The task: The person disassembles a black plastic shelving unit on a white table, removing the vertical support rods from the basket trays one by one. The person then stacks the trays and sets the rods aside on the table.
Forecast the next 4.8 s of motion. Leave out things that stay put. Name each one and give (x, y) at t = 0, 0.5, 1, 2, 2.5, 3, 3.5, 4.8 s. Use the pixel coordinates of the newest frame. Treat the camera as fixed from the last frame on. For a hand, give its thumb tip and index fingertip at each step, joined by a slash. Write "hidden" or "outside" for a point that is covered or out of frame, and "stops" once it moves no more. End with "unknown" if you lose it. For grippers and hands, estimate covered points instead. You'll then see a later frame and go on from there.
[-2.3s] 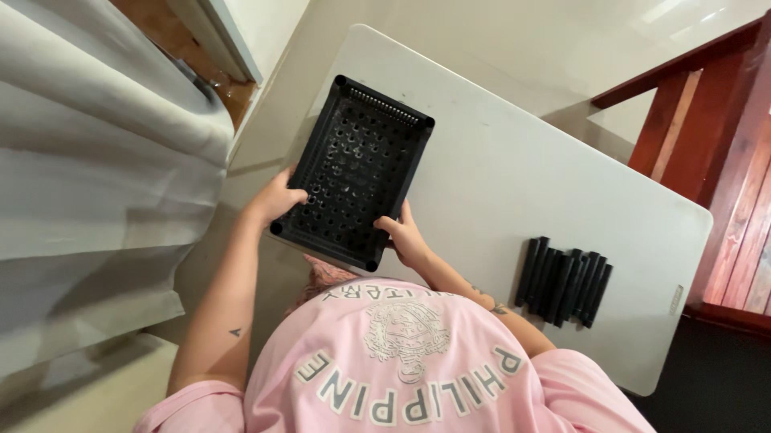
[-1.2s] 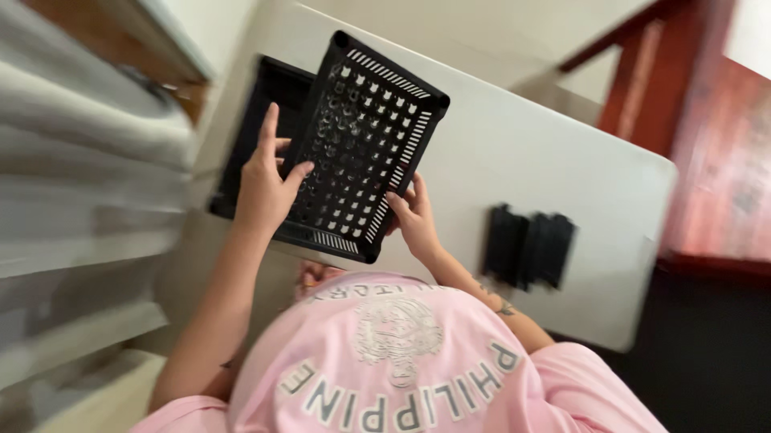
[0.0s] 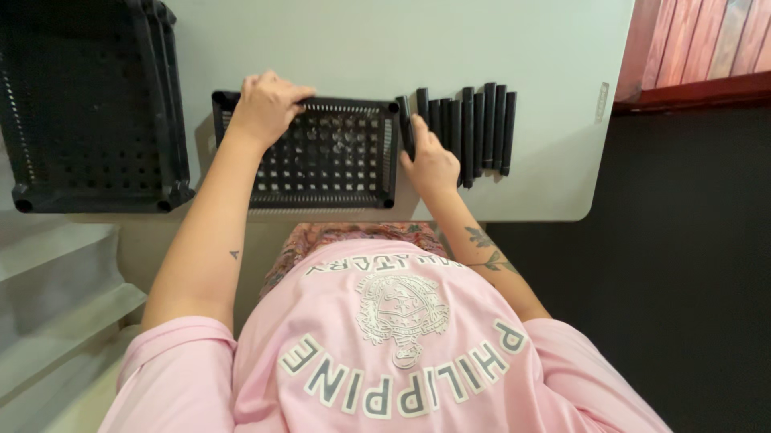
black plastic rod: (406, 127) (441, 190) (420, 224) (428, 214) (425, 213) (418, 208) (414, 209) (417, 201)
left hand: (302, 110)/(312, 91) (355, 217)/(345, 136) (358, 186)/(325, 120) (346, 215)/(336, 141) stops
right hand: (402, 155)/(417, 113) (418, 190)/(428, 175) (405, 217)/(413, 207) (411, 207)/(417, 197) (416, 204)/(423, 187) (421, 200)/(426, 217) (450, 190)/(429, 204) (400, 199)/(408, 194)

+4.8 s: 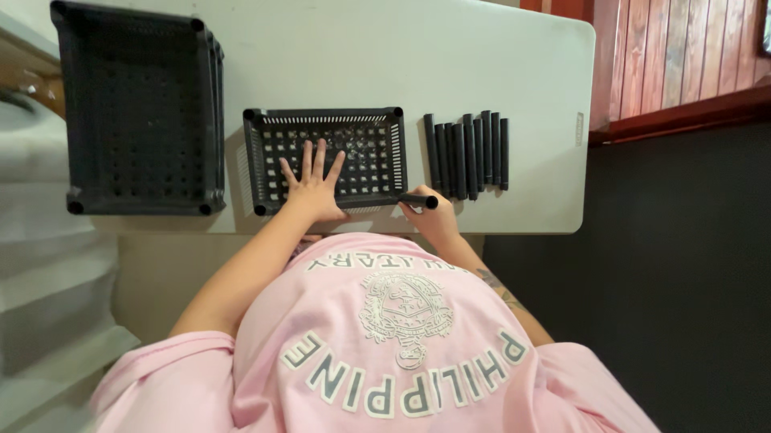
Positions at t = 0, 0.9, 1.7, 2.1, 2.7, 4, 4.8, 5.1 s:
black perforated basket tray: (328, 161) (330, 167) (331, 166) (333, 165) (334, 163) (331, 162) (320, 156) (340, 149)
black plastic rod: (418, 200) (418, 208) (418, 208) (418, 208) (418, 208) (418, 208) (423, 148) (423, 86)
black plastic rod: (432, 152) (440, 131) (434, 106) (442, 102) (424, 103) (420, 111) (371, 61) (325, 40)
left hand: (349, 222)/(340, 153) (344, 229)/(342, 158) (347, 228)/(343, 159) (344, 227)/(346, 159) (343, 226)/(347, 159) (345, 222)/(347, 160) (363, 192)/(324, 151) (327, 186)/(336, 162)
right hand: (401, 204)/(409, 199) (425, 154)/(441, 151) (409, 120)/(416, 113) (417, 117)/(424, 112) (407, 121)/(413, 111) (407, 121)/(414, 114) (442, 170)/(453, 154) (445, 177)/(460, 154)

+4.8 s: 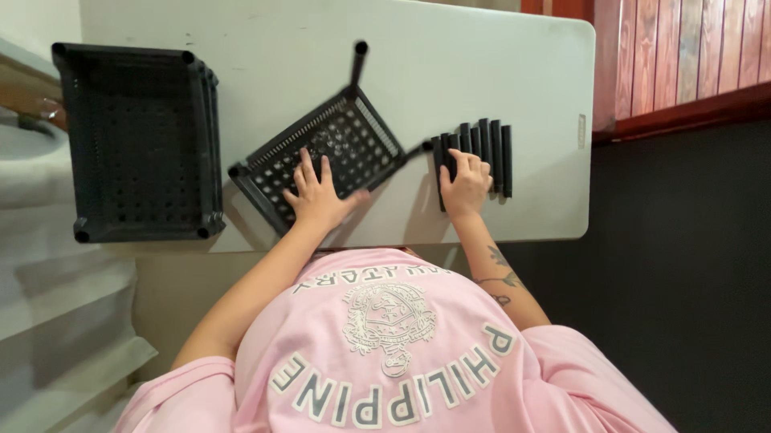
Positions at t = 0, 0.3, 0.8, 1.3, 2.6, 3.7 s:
black perforated basket tray: (318, 165) (338, 156) (337, 156) (326, 151) (332, 159) (335, 159)
black plastic rod: (417, 152) (412, 89) (359, 52) (332, 51) stops
black plastic rod: (358, 67) (309, 51) (256, 84) (236, 105) stops
black plastic rod: (466, 150) (466, 150) (451, 154) (440, 195) (423, 198) (425, 205)
left hand: (364, 197)/(322, 159) (328, 194)/(335, 169) (346, 202)/(347, 174) (341, 207)/(350, 156) (344, 209)/(355, 159) (341, 212)/(355, 162)
right hand: (443, 168)/(452, 151) (446, 174)/(460, 149) (440, 167)/(452, 154) (435, 193)/(445, 184) (404, 197)/(415, 192) (417, 186)/(425, 204)

